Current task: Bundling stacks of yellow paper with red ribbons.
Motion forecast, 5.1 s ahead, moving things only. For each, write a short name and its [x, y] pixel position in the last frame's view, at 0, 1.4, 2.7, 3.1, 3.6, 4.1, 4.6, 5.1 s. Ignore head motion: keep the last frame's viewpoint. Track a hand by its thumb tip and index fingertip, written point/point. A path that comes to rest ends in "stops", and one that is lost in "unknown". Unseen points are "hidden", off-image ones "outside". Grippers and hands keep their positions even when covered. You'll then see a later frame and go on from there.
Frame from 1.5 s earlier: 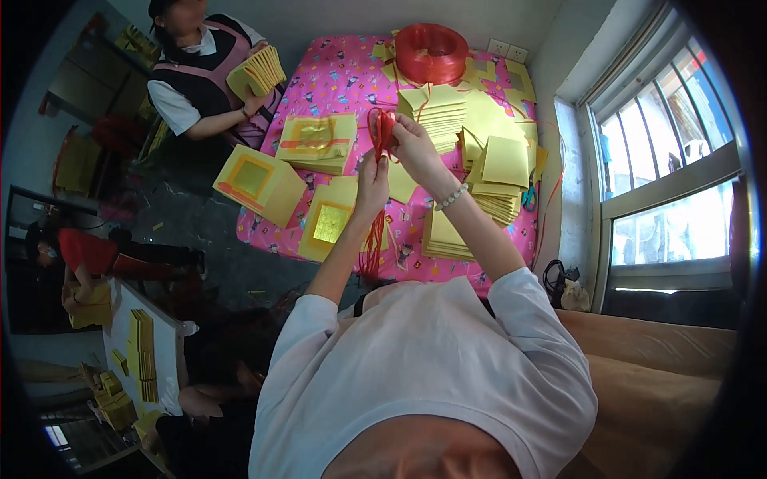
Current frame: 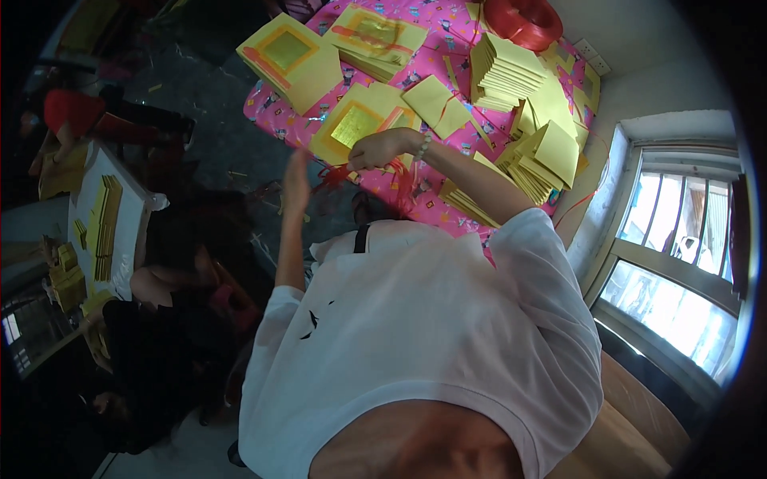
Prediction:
bunch of red ribbons: [366, 164] [357, 151] [389, 151] [395, 143] [412, 127] [387, 104] [383, 98] [296, 149]
left hand: [296, 160]/[301, 159] [298, 191]/[294, 186] [368, 170]/[366, 157] [416, 125]/[416, 122] [424, 95]/[431, 86] [379, 57]/[395, 69] [380, 53]/[393, 64] [169, 152]/[170, 165]
right hand: [351, 169]/[366, 172] [406, 132]/[417, 139] [436, 128]/[445, 133] [424, 108]/[435, 119] [443, 53]/[434, 51] [426, 75]/[427, 74] [402, 104]/[414, 89] [376, 149]/[386, 158]

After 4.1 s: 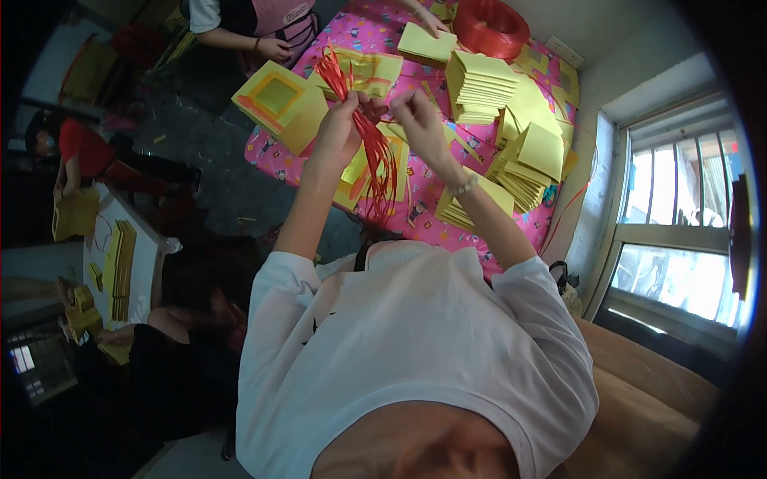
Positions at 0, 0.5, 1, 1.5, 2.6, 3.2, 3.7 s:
bunch of red ribbons: [367, 132] [361, 127] [290, 183] [326, 191] [312, 200] [332, 201] [334, 186]
left hand: [352, 91]/[368, 99] [351, 86]/[364, 95] [179, 193]/[181, 204] [282, 264]/[287, 260] [238, 248]/[246, 258] [314, 200]/[315, 217] [284, 226]/[281, 223]
right hand: [397, 99]/[399, 99] [379, 130]/[389, 115] [362, 175]/[374, 182] [341, 180]/[355, 183] [330, 187]/[348, 188] [335, 196]/[351, 195] [350, 171]/[366, 170]

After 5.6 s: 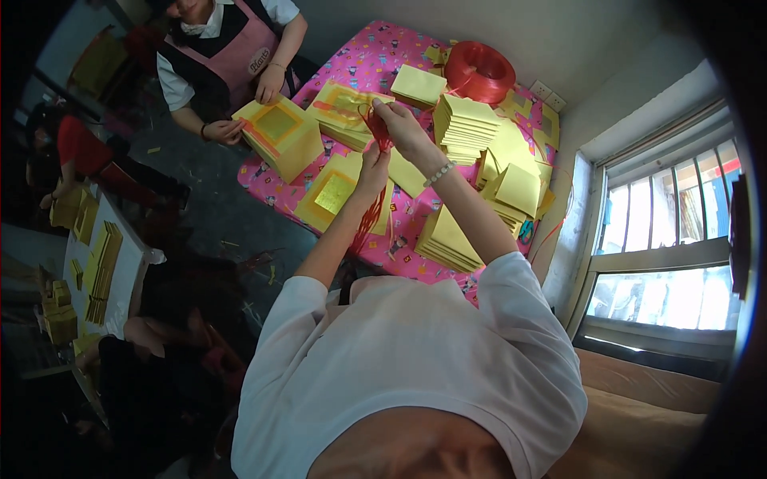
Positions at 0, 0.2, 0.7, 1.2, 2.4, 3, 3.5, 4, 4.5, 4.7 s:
bunch of red ribbons: [376, 180] [372, 178] [336, 146] [293, 204] [341, 214] [356, 190] [347, 201] [358, 193] [370, 172] [373, 157]
left hand: [386, 146]/[391, 143] [377, 139]/[386, 142] [311, 104]/[323, 106] [189, 212]/[190, 218] [286, 247]/[285, 257] [299, 232]/[300, 226] [356, 209]/[343, 182] [305, 239]/[306, 239] [380, 174]/[372, 157] [371, 167]/[368, 153]
right hand: [375, 101]/[370, 113] [386, 90]/[371, 107] [354, 141]/[335, 164] [363, 191]/[375, 201] [364, 194]/[374, 200] [377, 184]/[386, 185] [354, 197]/[365, 197] [399, 174]/[407, 177] [376, 171]/[382, 171] [400, 145]/[410, 145]

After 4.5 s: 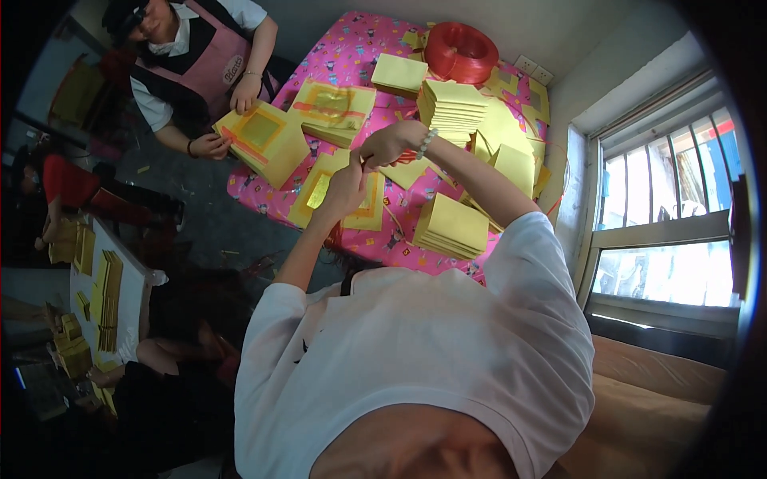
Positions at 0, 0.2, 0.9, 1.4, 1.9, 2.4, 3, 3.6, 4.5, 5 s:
bunch of red ribbons: [360, 170] [362, 154] [375, 153] [388, 141] [355, 137] [216, 211] [207, 264] [217, 222] [205, 229] [263, 283]
single red ribbon strand: hidden hidden hidden hidden hidden hidden [367, 86] [488, 137] [337, 141] [337, 141]
left hand: [371, 171]/[360, 154] [360, 164]/[356, 150] [384, 110]/[386, 94] [393, 108]/[407, 108] [341, 84]/[358, 90] [138, 203]/[151, 201] [148, 262]/[157, 261] [175, 198]/[184, 208] [181, 212]/[195, 222] [162, 316]/[168, 319]
right hand: [366, 169]/[372, 168] [388, 140]/[398, 138] [377, 47]/[371, 49] [376, 33]/[372, 34] [385, 70]/[357, 93] [306, 190]/[308, 186] [437, 33]/[433, 29] [507, 136]/[508, 136] [275, 228]/[258, 216] [356, 244]/[368, 248]

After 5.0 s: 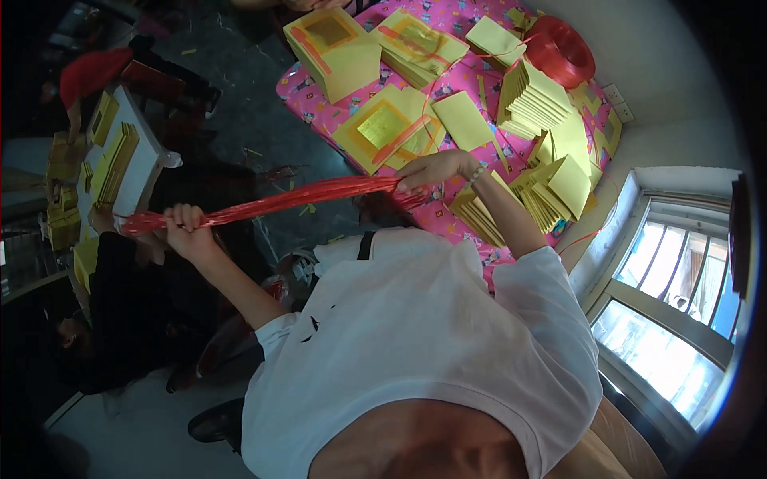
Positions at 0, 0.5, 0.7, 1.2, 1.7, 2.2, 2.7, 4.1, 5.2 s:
bunch of red ribbons: [288, 200] [356, 193] [341, 198] [348, 178] [353, 178] [373, 164] [367, 162] [432, 121] [278, 176]
left hand: [164, 211]/[169, 215] [355, 179]/[357, 189] [324, 187]/[321, 195] [291, 189]/[285, 173] [326, 195]/[327, 186] [373, 172]/[369, 146] [314, 200]/[314, 194] [453, 77]/[462, 73] [178, 188]/[179, 194]
right hand: [400, 189]/[410, 197] [351, 200]/[367, 201] [355, 199]/[371, 200] [358, 178]/[375, 176] [380, 175]/[394, 172] [376, 165]/[387, 167] [419, 145]/[428, 148] [464, 52]/[451, 50] [351, 175]/[366, 176]

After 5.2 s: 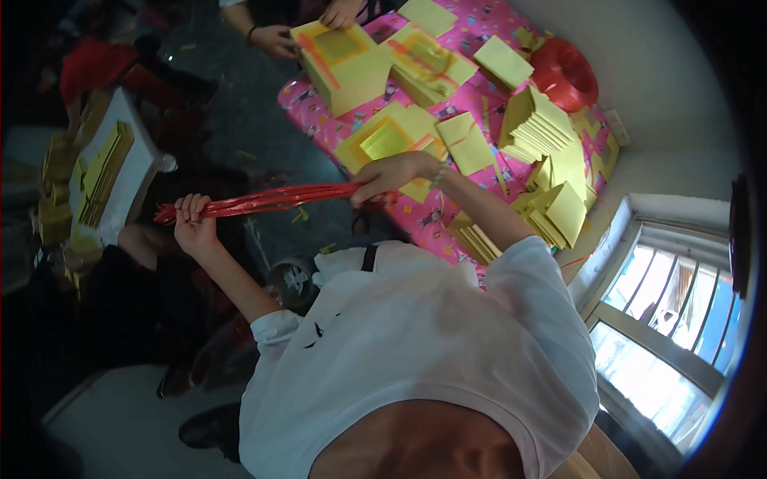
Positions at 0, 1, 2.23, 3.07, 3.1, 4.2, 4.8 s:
bunch of red ribbons: [282, 198] [355, 189] [365, 186] [379, 178] [379, 178] [405, 145] [409, 139]
left hand: [177, 202]/[178, 208] [343, 175]/[334, 194] [332, 203]/[332, 175] [327, 206]/[322, 182] [338, 200]/[332, 171] [408, 151]/[403, 143] [423, 120]/[428, 116]
right hand: [356, 201]/[370, 202] [368, 196]/[379, 198] [390, 184]/[396, 179] [406, 175]/[414, 173] [405, 175]/[412, 173] [420, 145]/[422, 133] [429, 103]/[414, 101]

